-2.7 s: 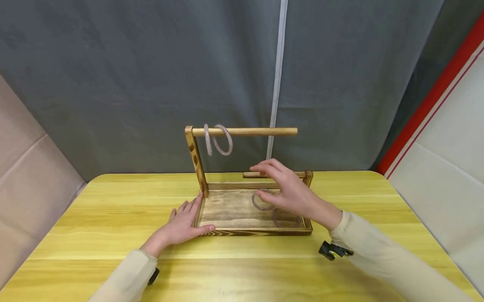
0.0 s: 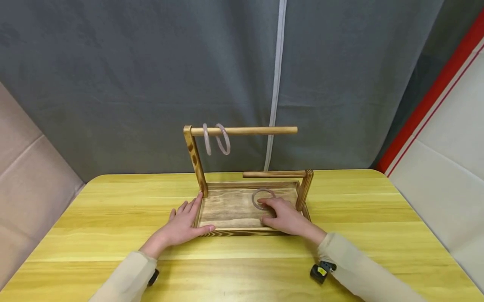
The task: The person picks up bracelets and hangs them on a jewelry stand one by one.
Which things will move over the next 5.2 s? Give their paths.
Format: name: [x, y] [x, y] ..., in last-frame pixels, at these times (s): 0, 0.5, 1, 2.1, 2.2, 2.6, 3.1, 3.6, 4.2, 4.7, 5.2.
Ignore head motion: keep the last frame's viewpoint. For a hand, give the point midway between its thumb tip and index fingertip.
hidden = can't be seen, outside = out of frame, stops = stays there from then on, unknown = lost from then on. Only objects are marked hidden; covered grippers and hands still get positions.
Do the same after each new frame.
pale pink bangle bracelet: [264, 200] [259, 206] [248, 208] [246, 209] [246, 209] [243, 212] [243, 213] [245, 211] [260, 214] [271, 212] [285, 210]
right hand: [259, 210] [249, 215] [238, 217] [240, 211] [240, 211] [238, 214] [237, 214] [239, 212] [254, 216] [265, 213] [278, 210]

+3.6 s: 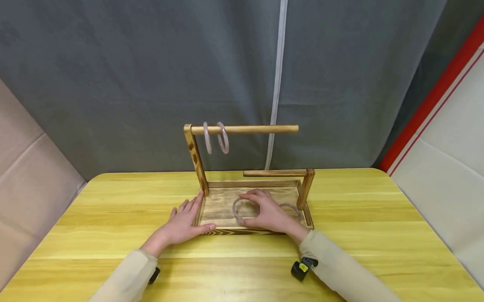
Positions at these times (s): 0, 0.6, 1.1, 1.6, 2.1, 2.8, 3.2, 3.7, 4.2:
pale pink bangle bracelet: [246, 211] [261, 213] [271, 211] [285, 209] [294, 206] [308, 194] [309, 185] [312, 164] hidden
right hand: [239, 211] [254, 215] [265, 212] [279, 209] [290, 206] [304, 194] [306, 184] [309, 163] unknown

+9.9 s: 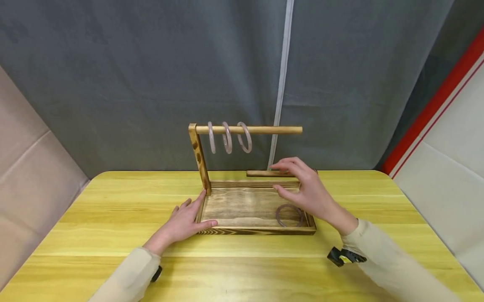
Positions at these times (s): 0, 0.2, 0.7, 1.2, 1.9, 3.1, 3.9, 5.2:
pale pink bangle bracelet: [290, 216] [290, 216] [290, 216] [290, 216] [289, 215] [259, 217] [239, 218] [236, 216]
right hand: [273, 179] [277, 184] [281, 199] [285, 210] [278, 224] [247, 225] [228, 224] [234, 215]

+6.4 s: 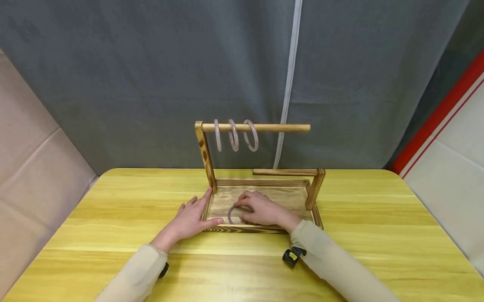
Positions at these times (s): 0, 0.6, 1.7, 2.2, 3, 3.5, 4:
pale pink bangle bracelet: [240, 215] [238, 212] [240, 208] [239, 207] [260, 195] [274, 182] [291, 168]
right hand: [236, 212] [233, 211] [232, 208] [232, 208] [254, 197] [271, 183] [290, 168]

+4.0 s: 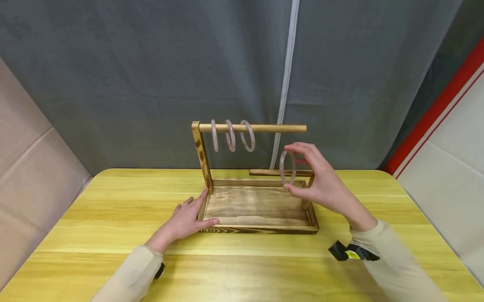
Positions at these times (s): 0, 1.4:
pale pink bangle bracelet: [287, 169] [294, 138]
right hand: [286, 168] [294, 136]

